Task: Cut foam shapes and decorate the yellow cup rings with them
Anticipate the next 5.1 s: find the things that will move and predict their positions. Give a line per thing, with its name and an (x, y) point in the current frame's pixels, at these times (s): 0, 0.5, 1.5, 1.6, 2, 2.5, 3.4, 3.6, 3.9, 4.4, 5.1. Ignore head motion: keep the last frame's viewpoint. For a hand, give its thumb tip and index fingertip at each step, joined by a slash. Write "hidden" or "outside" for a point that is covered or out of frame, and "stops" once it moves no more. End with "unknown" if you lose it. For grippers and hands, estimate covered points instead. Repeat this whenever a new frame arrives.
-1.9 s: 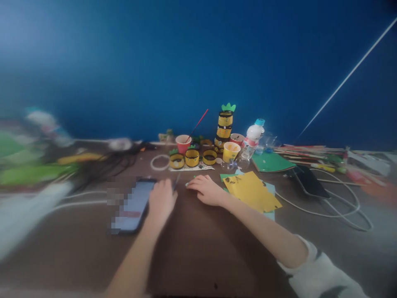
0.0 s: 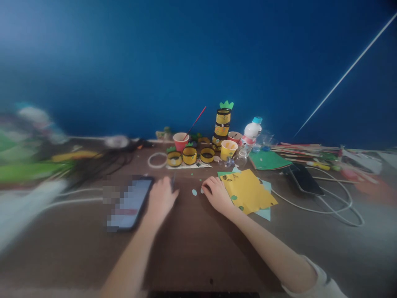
black-handled scissors: (173, 183) (178, 183) (203, 163) (204, 162) (225, 148) (234, 144) (230, 144) (221, 151) (222, 152) (222, 151) (234, 151)
white tape roll: (158, 161) (158, 161) (156, 160) (158, 155) (203, 147) (215, 160) (209, 157) (207, 160) (205, 159) (206, 160) (209, 158)
left hand: (176, 190)/(170, 185) (175, 179)/(169, 174) (159, 165)/(159, 163) (159, 160)/(158, 158) (203, 155)/(200, 155) (209, 165)/(213, 164) (213, 171)/(207, 156) (210, 171)/(206, 154) (209, 172)/(205, 155) (212, 171)/(206, 154) (214, 173)/(210, 154)
right hand: (204, 187)/(203, 189) (187, 192)/(184, 189) (200, 176)/(197, 168) (202, 174)/(200, 166) (220, 160)/(218, 148) (222, 161)/(225, 144) (215, 164)/(219, 154) (215, 169)/(212, 156) (216, 168)/(213, 157) (214, 170)/(212, 159) (216, 171)/(219, 161)

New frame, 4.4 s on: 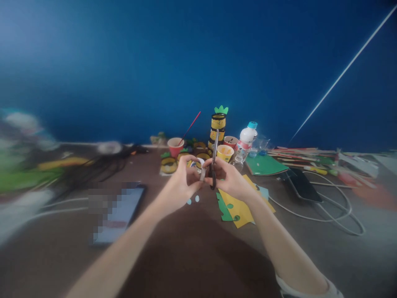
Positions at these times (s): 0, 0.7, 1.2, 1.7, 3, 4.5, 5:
black-handled scissors: (214, 160) (226, 161) (222, 160) (225, 160) (217, 164) (216, 163) (223, 163)
white tape roll: (197, 170) (200, 168) (198, 169) (198, 170) (197, 174) (203, 173) (200, 184)
left hand: (204, 182)/(198, 164) (205, 185)/(201, 164) (205, 185)/(201, 164) (203, 186)/(201, 164) (202, 188)/(205, 170) (209, 189)/(202, 174) (207, 185)/(202, 169)
right hand: (206, 180)/(204, 169) (208, 182)/(211, 171) (207, 181)/(206, 170) (206, 181)/(209, 172) (211, 181)/(211, 177) (210, 164)/(208, 172) (217, 166)/(214, 172)

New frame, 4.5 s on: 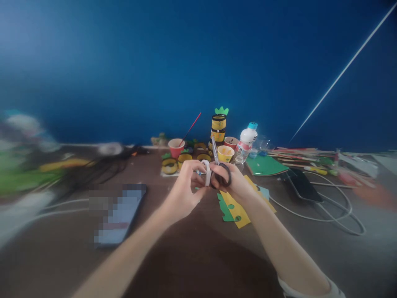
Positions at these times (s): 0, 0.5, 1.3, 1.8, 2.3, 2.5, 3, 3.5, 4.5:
black-handled scissors: (218, 163) (224, 163) (229, 176) (228, 179) (228, 180) (228, 180) stops
white tape roll: (205, 173) (202, 184) (196, 183) (197, 185) stops
left hand: (212, 189)/(204, 174) (209, 185)/(204, 169) (200, 178)/(202, 163) (202, 182)/(208, 167) (200, 183)/(208, 167) (200, 184)/(205, 165) (201, 183)/(205, 171) (200, 185)/(210, 170) (202, 186)/(212, 172)
right hand: (212, 165)/(210, 172) (219, 167)/(216, 172) (232, 192)/(223, 177) (233, 194)/(223, 182) (234, 196)/(225, 186) (234, 196)/(225, 187) (234, 197)/(226, 187) (236, 200)/(229, 193) (233, 198)/(227, 194)

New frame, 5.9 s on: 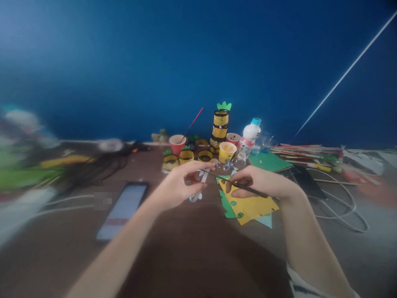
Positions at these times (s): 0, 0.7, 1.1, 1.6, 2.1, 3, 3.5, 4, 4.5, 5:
black-handled scissors: (231, 181) (233, 182) (236, 179) (227, 190) stops
white tape roll: (198, 185) (199, 185) (178, 189) (170, 190) (162, 190) stops
small light blue foam oval: (191, 198) (191, 198) (191, 198) (191, 198) (191, 198) (191, 198) (192, 198) (200, 184) stops
left hand: (205, 185)/(215, 168) (205, 185)/(215, 165) (188, 185)/(194, 154) (178, 194)/(185, 168) (182, 196)/(186, 181) (193, 200)/(190, 196) (191, 198)/(193, 197) (202, 186)/(201, 181) stops
right hand: (232, 197)/(232, 196) (230, 195)/(230, 195) (231, 189)/(230, 187) (237, 196)/(229, 186) (201, 190)/(195, 185) (203, 189)/(201, 190) (203, 190)/(201, 192) (208, 186)/(206, 188) (205, 189)/(205, 191) (206, 193)/(207, 197)

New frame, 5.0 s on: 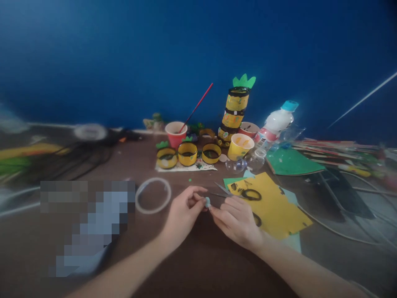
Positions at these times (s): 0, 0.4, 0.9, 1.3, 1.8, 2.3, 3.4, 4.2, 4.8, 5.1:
small piece of white tape backing: hidden hidden hidden hidden hidden (214, 201) hidden hidden (212, 200) (218, 187)
left hand: (207, 199)/(207, 193) (207, 202)/(210, 195) (208, 201)/(210, 196) (210, 203)/(212, 197) (209, 202)/(211, 194) (214, 206)/(213, 197) (208, 203)/(210, 207) (207, 204)/(209, 210) (208, 204)/(209, 210) (207, 200)/(208, 205)
right hand: (214, 210)/(215, 216) (214, 209)/(213, 212) (212, 210)/(214, 214) (212, 209)/(214, 215) (215, 205)/(213, 198) (218, 202)/(217, 202) (215, 203)/(211, 201) (215, 204)/(211, 204) (217, 202)/(211, 202) (224, 189)/(221, 190)

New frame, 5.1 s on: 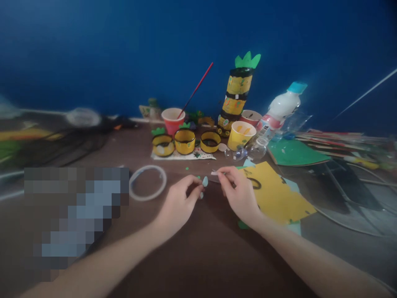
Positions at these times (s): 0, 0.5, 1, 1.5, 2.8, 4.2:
small light blue foam oval: (205, 181) (197, 175) (192, 191) (189, 189) (193, 192) (193, 192)
small piece of white tape backing: (215, 173) (229, 163) (227, 167) hidden hidden hidden
left hand: (202, 186)/(204, 192) (195, 176)/(196, 183) (186, 189)/(181, 197) (185, 189)/(180, 198) (184, 194)/(187, 195) (189, 194)/(187, 192)
right hand: (221, 175)/(217, 176) (234, 164)/(232, 165) (231, 166)/(230, 166) (204, 195)/(201, 190) (207, 190)/(195, 191) (210, 186)/(197, 182)

